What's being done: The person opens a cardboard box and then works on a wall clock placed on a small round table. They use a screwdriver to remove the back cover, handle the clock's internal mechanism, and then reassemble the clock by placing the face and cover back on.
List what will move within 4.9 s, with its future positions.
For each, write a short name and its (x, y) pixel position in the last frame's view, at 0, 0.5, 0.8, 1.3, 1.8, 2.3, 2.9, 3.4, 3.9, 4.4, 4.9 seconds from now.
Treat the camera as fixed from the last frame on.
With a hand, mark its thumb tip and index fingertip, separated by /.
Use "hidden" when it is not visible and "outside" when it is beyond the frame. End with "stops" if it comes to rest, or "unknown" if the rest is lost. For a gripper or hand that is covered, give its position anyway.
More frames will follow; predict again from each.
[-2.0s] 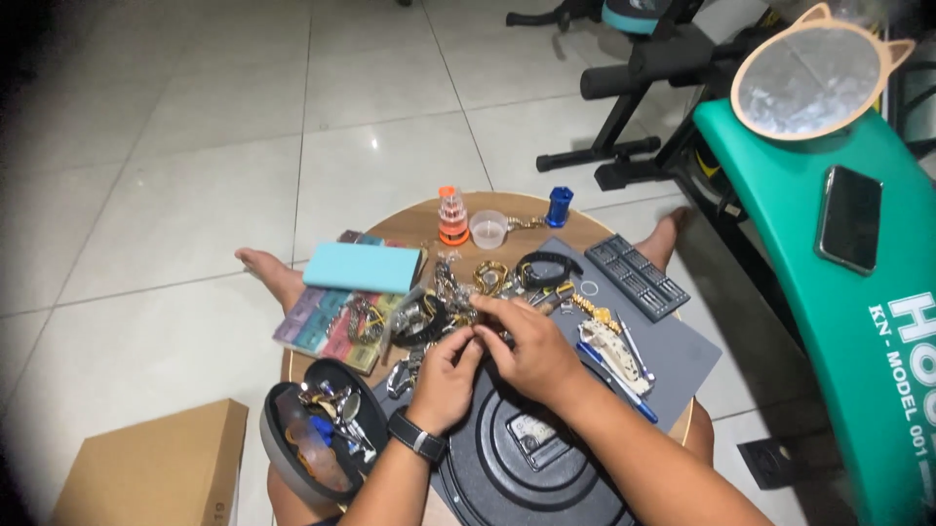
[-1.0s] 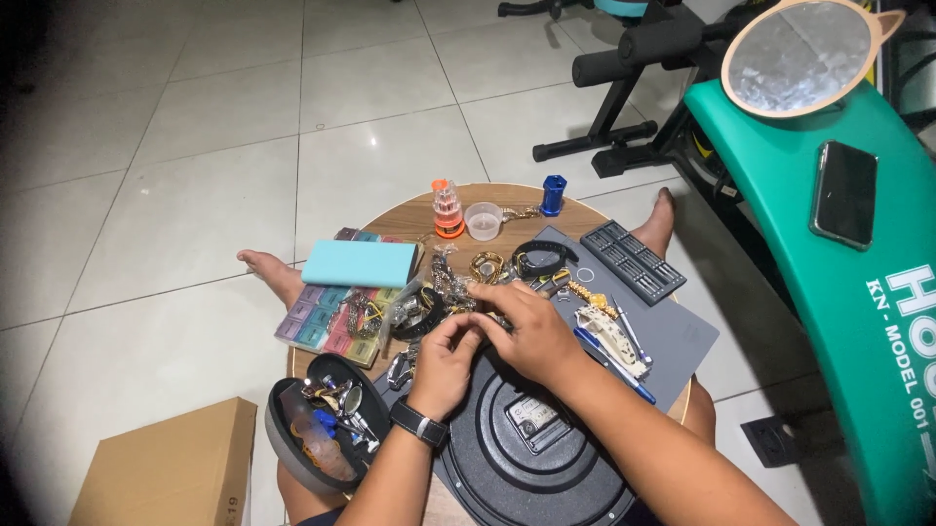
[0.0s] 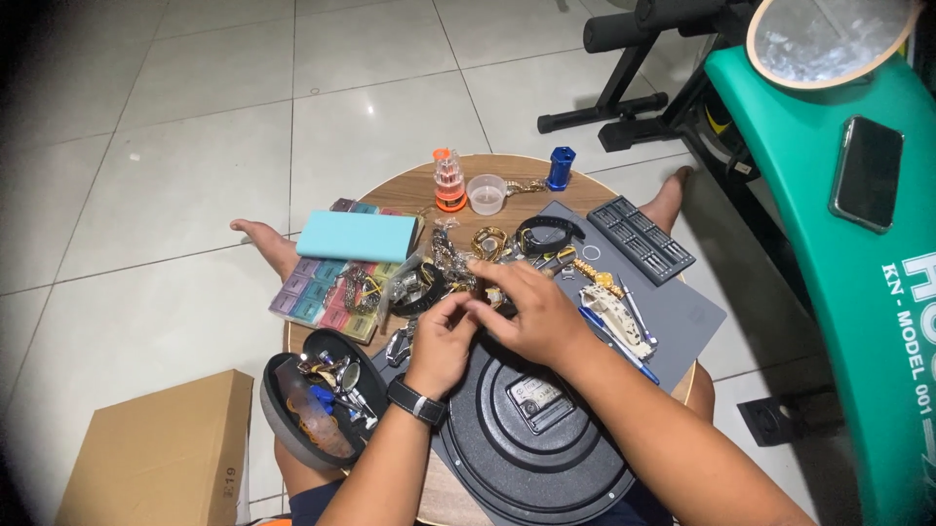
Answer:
black precision screwdriver: hidden (476, 281) (478, 272) (480, 267) (482, 275) (476, 283) (485, 279) (488, 278) (494, 278) (494, 276) (532, 283)
left hand: (477, 314)/(481, 299) (457, 299)/(465, 277) (441, 293)/(447, 273) (432, 291)/(443, 273) (432, 290)/(443, 273) (435, 290)/(446, 271) (473, 306)/(486, 290) (475, 305)/(476, 287) (455, 293)/(467, 279) (455, 294)/(466, 277) (438, 326)/(470, 323)
right hand: (477, 302)/(471, 267) (475, 295)/(468, 264) (478, 287)/(474, 261) (483, 287)/(479, 240) (478, 289)/(474, 279) (482, 294)/(480, 285) (479, 297)/(479, 293) (480, 294)/(474, 282) (485, 287)/(477, 275) (490, 280)/(479, 256) (539, 281)/(533, 254)

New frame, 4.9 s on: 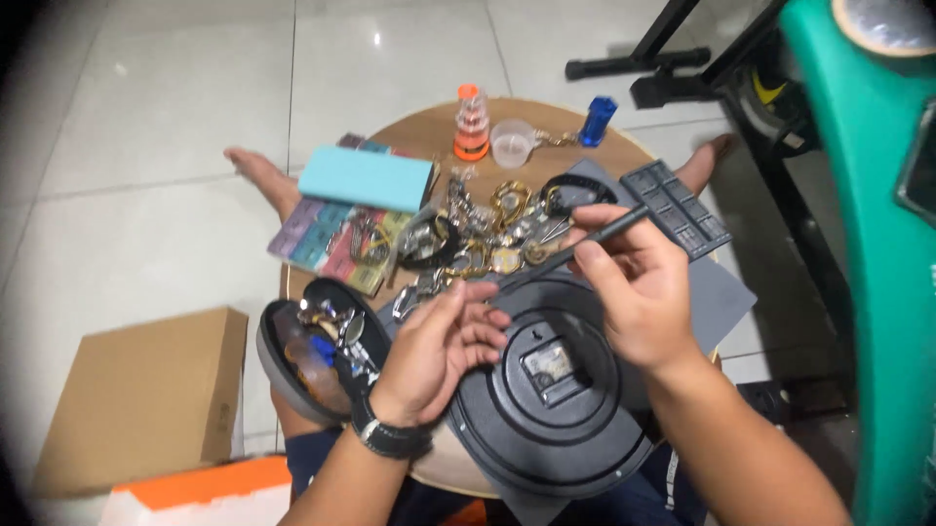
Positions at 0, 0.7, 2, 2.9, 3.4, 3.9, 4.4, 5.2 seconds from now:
black precision screwdriver: (573, 250) (626, 389) (658, 404) (542, 429) (503, 441) (501, 453) (484, 455) (489, 454)
open grey glasses case: (322, 351) (322, 351) (316, 312) stops
left hand: (456, 288)/(488, 286) (431, 421)/(432, 399) (391, 356)/(399, 353) (463, 456)/(447, 397) (494, 466)/(445, 394) (491, 465)/(446, 394) (489, 459)/(457, 401) (471, 451)/(480, 436)
right hand: (583, 248)/(577, 216) (630, 398)/(636, 363) (663, 412)/(670, 386) (544, 442)/(545, 420) (487, 448)/(489, 434) (481, 455)/(481, 444) (474, 464)/(466, 449) (474, 468)/(475, 441)

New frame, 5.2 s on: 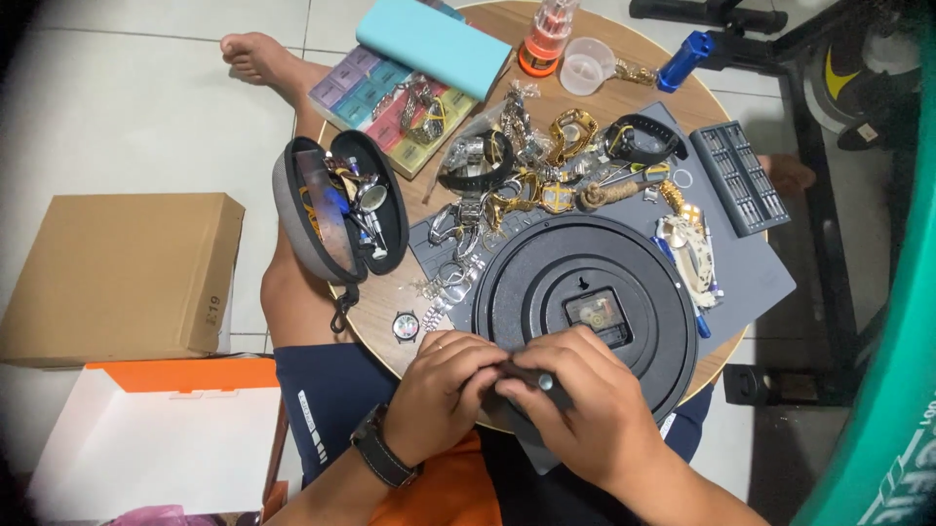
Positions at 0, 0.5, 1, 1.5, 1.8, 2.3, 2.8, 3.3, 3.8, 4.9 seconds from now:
black precision screwdriver: (526, 376) (523, 366) (522, 376) (523, 375) (519, 364) (524, 379) (532, 374) (545, 377) (544, 372) (564, 384)
left hand: (492, 375)/(504, 362) (486, 377)/(508, 352) (490, 384)/(501, 362) (488, 379)/(501, 358) (469, 361)/(490, 333) (491, 381)/(506, 358) (475, 379)/(493, 344) (468, 369)/(486, 346) (469, 377)/(483, 333) (489, 390)/(492, 347)
right hand: (506, 388)/(515, 360) (525, 385)/(514, 336) (519, 392)/(517, 349) (512, 388)/(508, 357) (522, 384)/(516, 332) (515, 393)/(503, 361) (519, 390)/(514, 358) (526, 392)/(514, 356) (522, 387)/(517, 351) (558, 403)/(559, 362)

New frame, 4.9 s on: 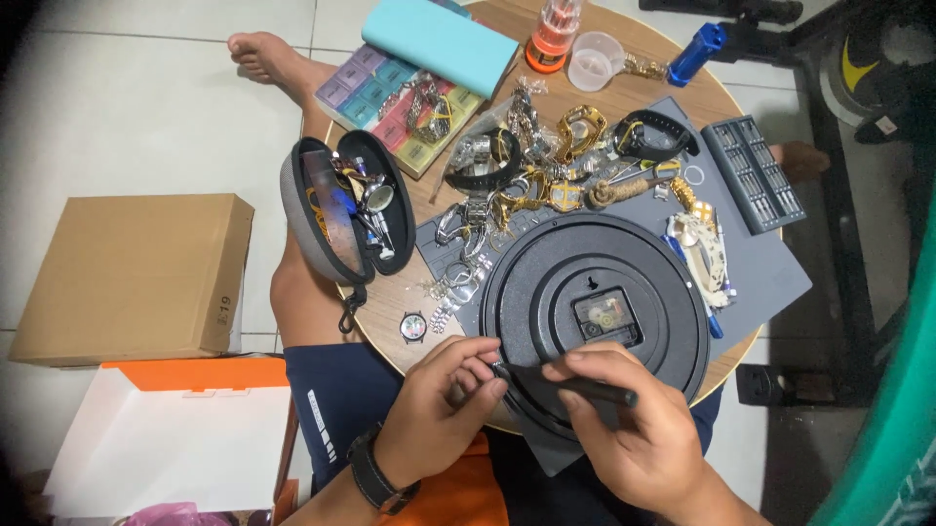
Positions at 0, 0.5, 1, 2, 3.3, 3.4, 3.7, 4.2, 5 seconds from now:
black precision screwdriver: (573, 386) (595, 395) (686, 382) (728, 377) (721, 443) (717, 443) (718, 446) (702, 455) (703, 454)
left hand: (497, 390)/(499, 348) (486, 367)/(498, 349) (423, 265)/(431, 212) (420, 259)/(424, 207) (659, 445)/(680, 405) (660, 441)/(681, 401) (651, 436)/(673, 404) (650, 435)/(673, 412) (662, 428)/(676, 423)
right hand: (567, 405)/(568, 363) (584, 412)/(604, 375) (670, 400)/(705, 369) (715, 394)/(751, 369) (693, 452)/(725, 434) (690, 451)/(723, 434) (686, 446)/(721, 435) (672, 451)/(692, 436) (670, 464)/(684, 435)

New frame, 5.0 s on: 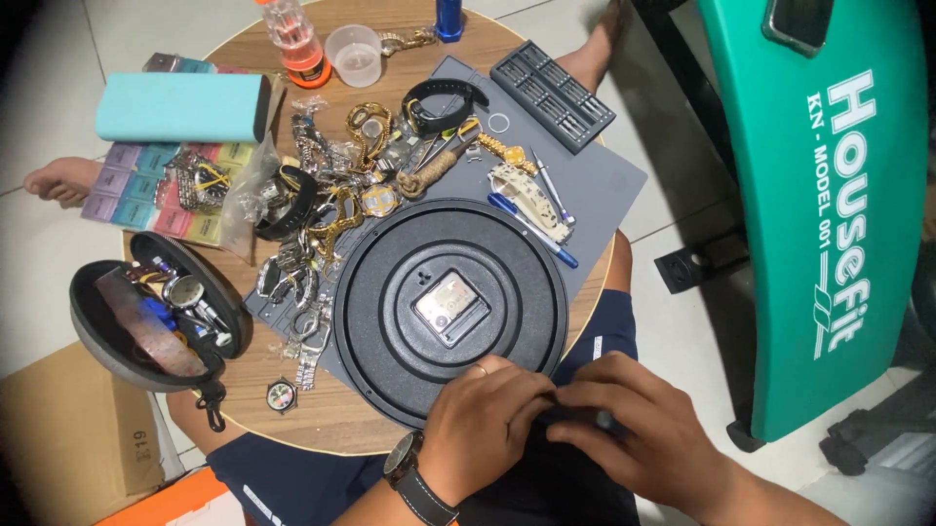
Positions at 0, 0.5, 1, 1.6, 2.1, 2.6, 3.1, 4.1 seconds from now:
left hand: (538, 404)/(548, 394) (535, 411)/(549, 398) (537, 412)/(552, 395) (539, 410)/(550, 393) (537, 407)/(548, 395) (537, 407)/(546, 397) (535, 399)/(544, 390) (532, 413)/(545, 364)
right hand: (554, 438)/(559, 403) (562, 434)/(544, 404) (560, 434)/(552, 395) (560, 433)/(554, 402) (557, 426)/(555, 391) (554, 427)/(549, 399) (556, 420)/(551, 393) (566, 419)/(552, 383)

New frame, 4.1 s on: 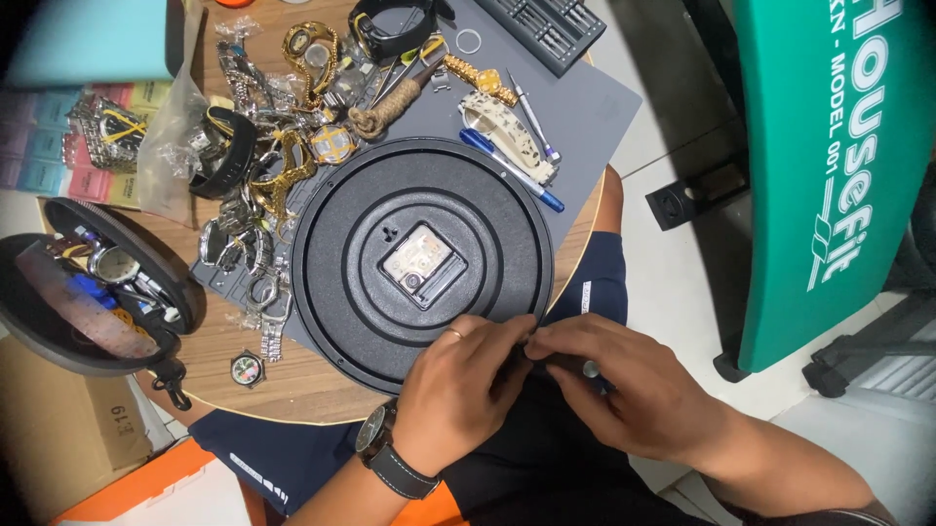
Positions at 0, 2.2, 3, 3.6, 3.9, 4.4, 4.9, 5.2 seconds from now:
black precision screwdriver: (570, 362) hidden (679, 253) (600, 264) (594, 257) (682, 216) (676, 180) (658, 195)
round black wall clock: (423, 267) (423, 267) (423, 267) (430, 283) (420, 283) (394, 307) stops
left hand: (517, 373)/(531, 320) (212, 279)/(216, 290) (166, 300)/(159, 283) (334, 385)/(327, 358) (343, 391)/(331, 359) (110, 430)/(85, 422) (79, 377)/(98, 343) (91, 370)/(102, 352)

